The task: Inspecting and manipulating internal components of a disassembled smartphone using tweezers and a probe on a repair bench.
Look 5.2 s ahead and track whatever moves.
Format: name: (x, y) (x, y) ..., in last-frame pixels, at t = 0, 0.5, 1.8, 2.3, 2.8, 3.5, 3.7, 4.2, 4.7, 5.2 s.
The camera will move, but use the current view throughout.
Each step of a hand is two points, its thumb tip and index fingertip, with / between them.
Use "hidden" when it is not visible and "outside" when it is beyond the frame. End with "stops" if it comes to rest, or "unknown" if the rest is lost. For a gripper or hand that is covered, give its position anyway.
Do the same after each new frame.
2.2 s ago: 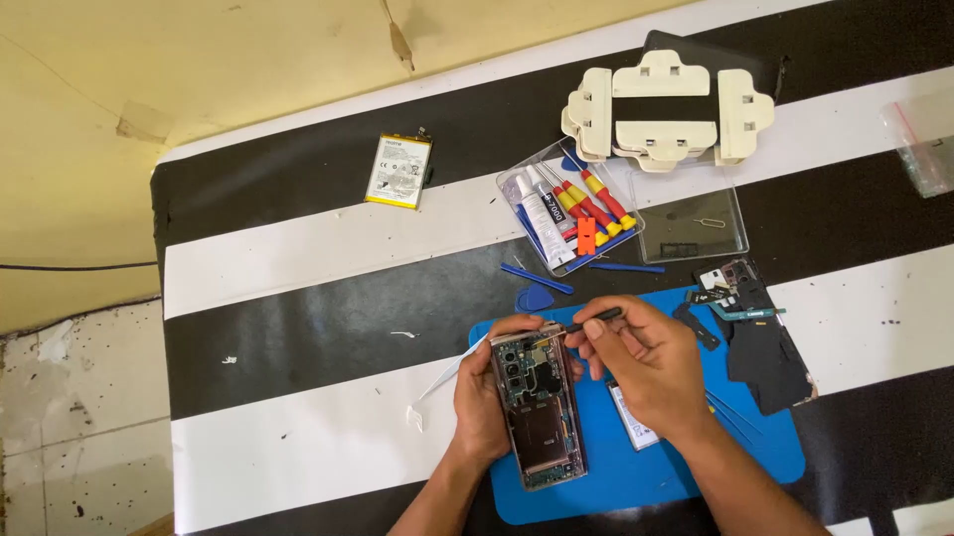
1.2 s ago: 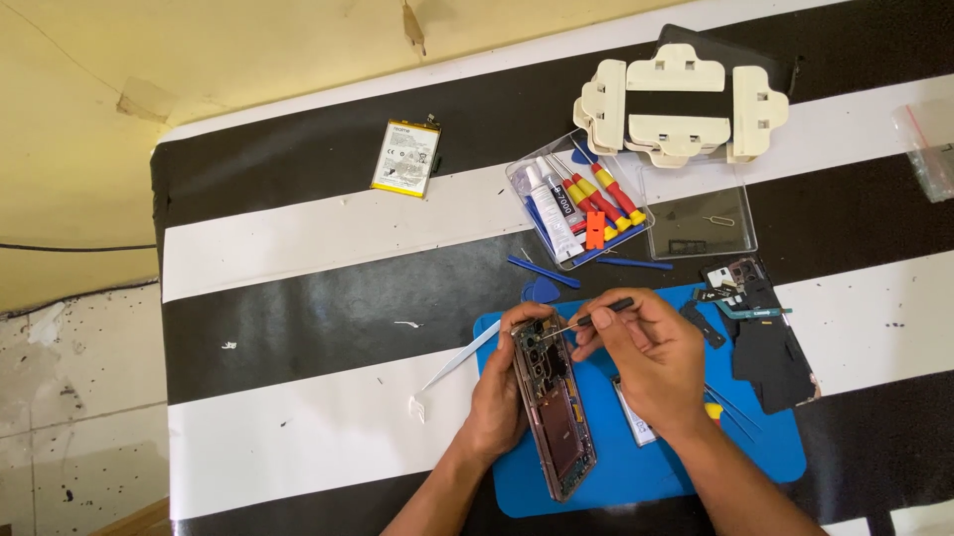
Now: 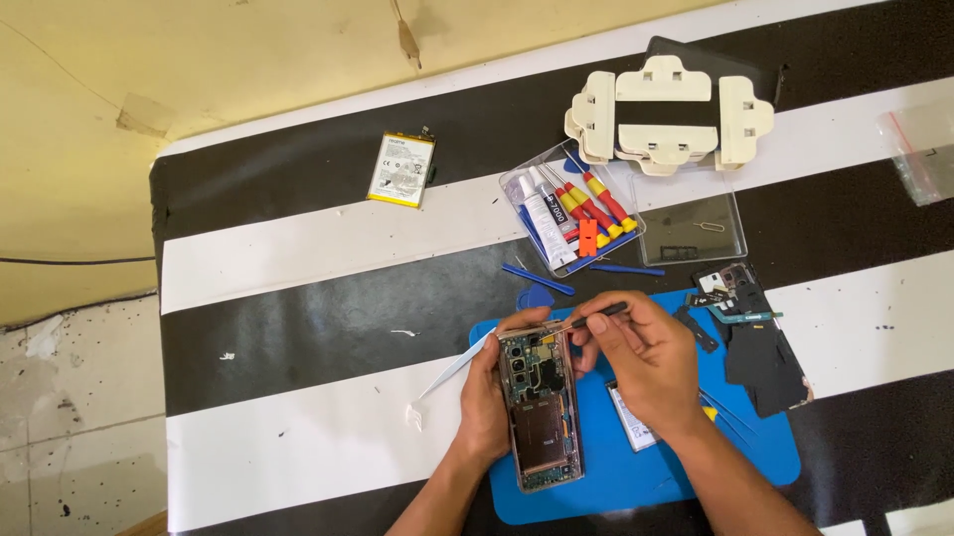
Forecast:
small black-handled screwdriver probe: (587, 319) (589, 321) (590, 322) (588, 316) (586, 359) (593, 350) (591, 346) (595, 338) (596, 304) (594, 328)
right hand: (592, 321)/(581, 316) (594, 320)/(577, 321) (593, 317)/(581, 321) (591, 312)/(577, 316) (583, 364)/(572, 349) (595, 349)/(584, 342) (596, 349)/(587, 341) (597, 338)/(584, 331) (598, 296)/(586, 305) (606, 328)/(590, 321)

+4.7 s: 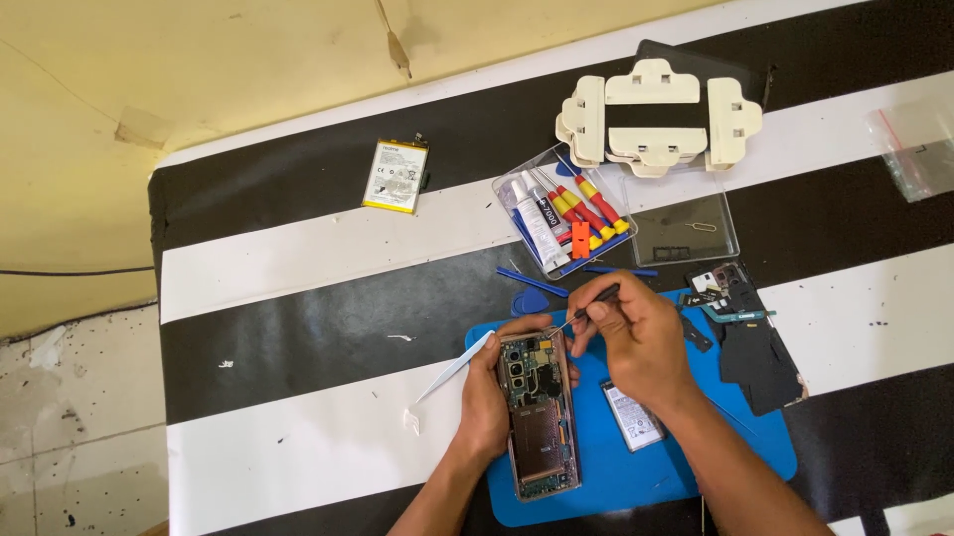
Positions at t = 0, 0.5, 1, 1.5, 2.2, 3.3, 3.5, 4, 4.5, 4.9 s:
small black-handled screwdriver probe: (589, 307) (587, 331) (588, 344) (588, 344) (550, 354) (539, 354) (562, 349) (553, 354) (559, 354) (541, 361)
right hand: (591, 299)/(579, 308) (598, 331)/(583, 324) (586, 346)/(577, 338) (588, 344)/(576, 338) (559, 357)/(546, 354) (544, 353)/(536, 350) (578, 343)/(562, 344) (558, 353)/(552, 350) (566, 344)/(553, 346) (561, 353)/(542, 352)

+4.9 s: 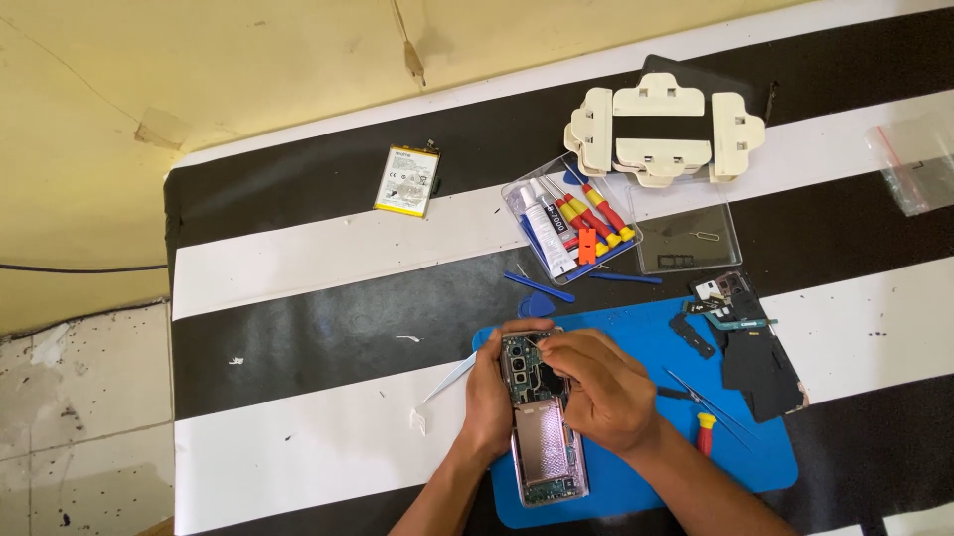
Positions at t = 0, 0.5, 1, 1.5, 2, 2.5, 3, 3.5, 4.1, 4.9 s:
opened smartphone with exposed circuit board: (544, 417) (545, 416) (548, 422) (545, 421) (542, 418) (541, 418) (542, 423) (540, 417) (538, 411) (479, 344)
small black-handled screwdriver probe: (549, 363) (549, 359) (556, 360) (548, 358) (540, 357) (558, 350) (563, 347) (580, 355) (614, 322) hidden
left hand: (493, 329)/(547, 328) (492, 329)/(543, 327) (502, 334)/(557, 334) (497, 332)/(551, 332) (491, 329)/(546, 327) (496, 332)/(551, 330) (500, 334)/(552, 334) (504, 326)/(559, 336) (502, 326)/(558, 330) (382, 301)/(427, 259)
right hand: (569, 355)/(551, 354) (563, 356)/(554, 350) (577, 348)/(559, 351) (558, 358)/(549, 351) (554, 364)/(546, 353) (580, 347)/(556, 339) (590, 348)/(560, 338) (596, 363)/(585, 357) (618, 328)/(612, 311) (588, 331)/(570, 335)

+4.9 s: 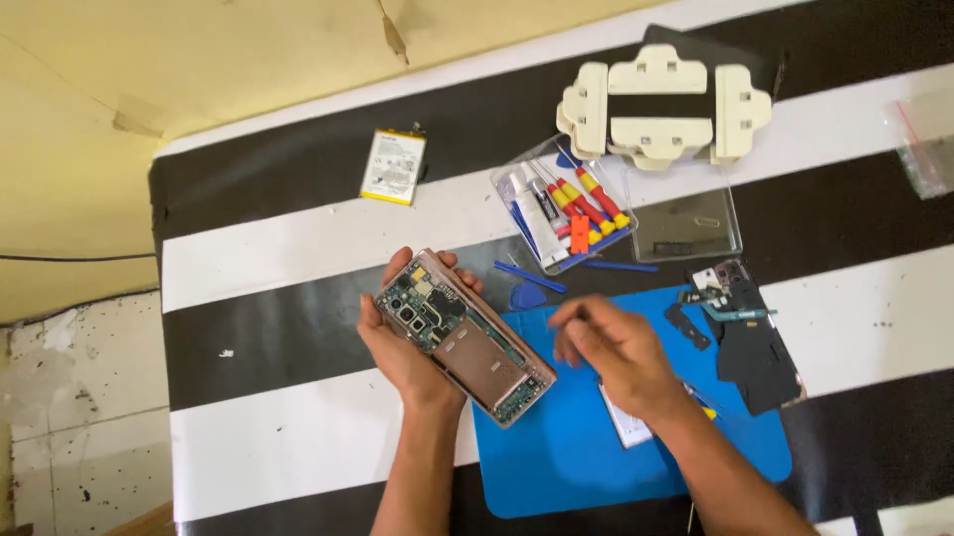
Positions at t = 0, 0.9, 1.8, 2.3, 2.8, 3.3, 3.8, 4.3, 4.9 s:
opened smartphone with exposed circuit board: (465, 338) (486, 331) (521, 342) (532, 355) stops
small black-handled screwdriver probe: hidden (546, 345) (583, 314) (590, 317) (549, 355) (555, 362) (549, 367) (533, 374) (542, 366)
left hand: (364, 296)/(411, 251) (409, 296)/(489, 258) (459, 297)/(540, 279) (482, 296)/(554, 294) (488, 299)/(532, 294) (491, 300)/(529, 298) (488, 300)/(522, 301) (490, 298)/(551, 302) (491, 302)/(531, 299)
right hand: (576, 325)/(558, 328) (550, 357)/(558, 383) (588, 327)/(584, 312) (595, 329)/(591, 321) (552, 367)/(550, 352) (554, 369)/(550, 364) (547, 374)/(550, 366) (523, 381)/(531, 367) (535, 371)/(538, 357)

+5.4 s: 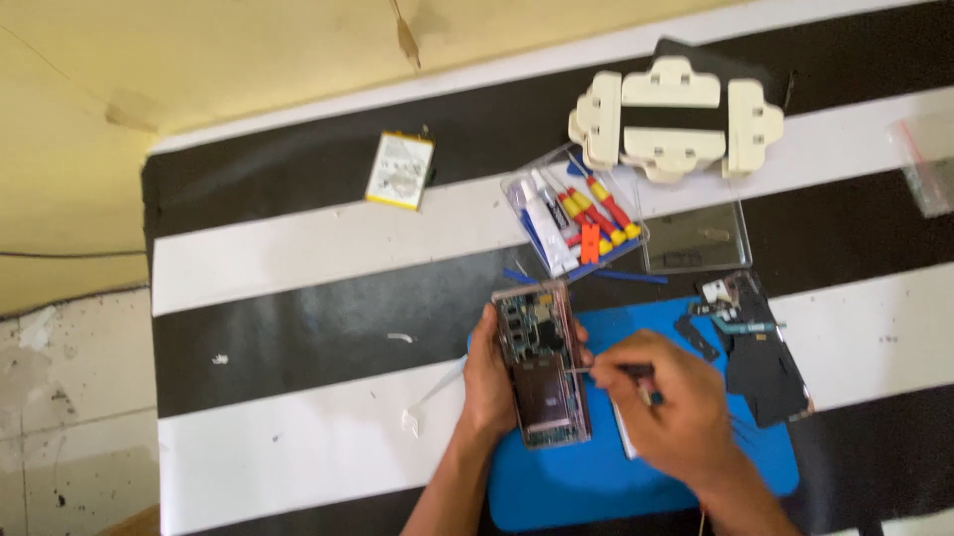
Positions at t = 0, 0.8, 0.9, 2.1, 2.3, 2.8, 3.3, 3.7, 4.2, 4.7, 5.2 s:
opened smartphone with exposed circuit board: (541, 365) (532, 359) (533, 362) (557, 373) (558, 374) (557, 374) (557, 376) (556, 377) (563, 383) stops
small black-handled screwdriver probe: (614, 369) (600, 408) stops
long metal tweezers: (713, 406) (707, 405) (707, 405) (655, 316) (652, 317) (649, 312) (642, 304) (645, 309) (646, 272) stops
left hand: (490, 304)/(571, 308) (477, 298)/(559, 294) (481, 300)/(563, 301) (518, 309)/(593, 322) (518, 311)/(593, 321) (518, 314)/(588, 306) (518, 313)/(588, 311) (518, 313)/(590, 322) (527, 318)/(597, 323) stops
right hand: (602, 371)/(606, 368) (711, 430)/(715, 401) (711, 422)/(709, 399) (638, 324)/(668, 316) (638, 325)/(667, 320) (631, 322)/(657, 310) (620, 319)/(648, 300) (621, 325)/(640, 303) (636, 288)/(635, 271) stops

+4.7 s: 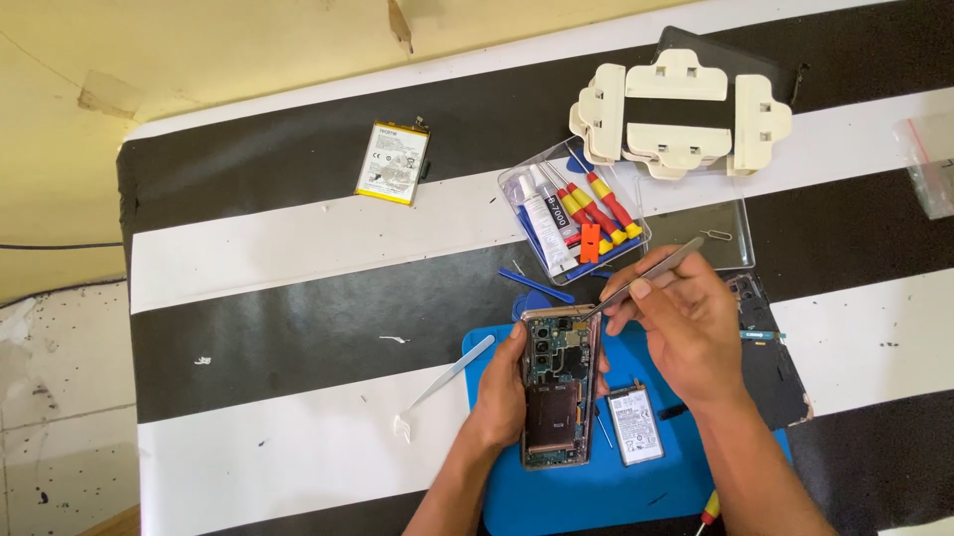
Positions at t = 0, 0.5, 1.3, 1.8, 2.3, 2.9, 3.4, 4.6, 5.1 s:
long metal tweezers: (648, 275) (646, 276) (645, 328) (672, 304) (655, 293) (653, 291) (654, 290) (656, 296) (682, 323)
right hand: (635, 286)/(631, 272) (634, 286)/(631, 270) (616, 339)/(636, 321) (652, 314)/(676, 294) (639, 301)/(652, 281) (643, 300)/(653, 281) (641, 298)/(650, 276) (645, 303)/(656, 287) (654, 335)/(683, 318)

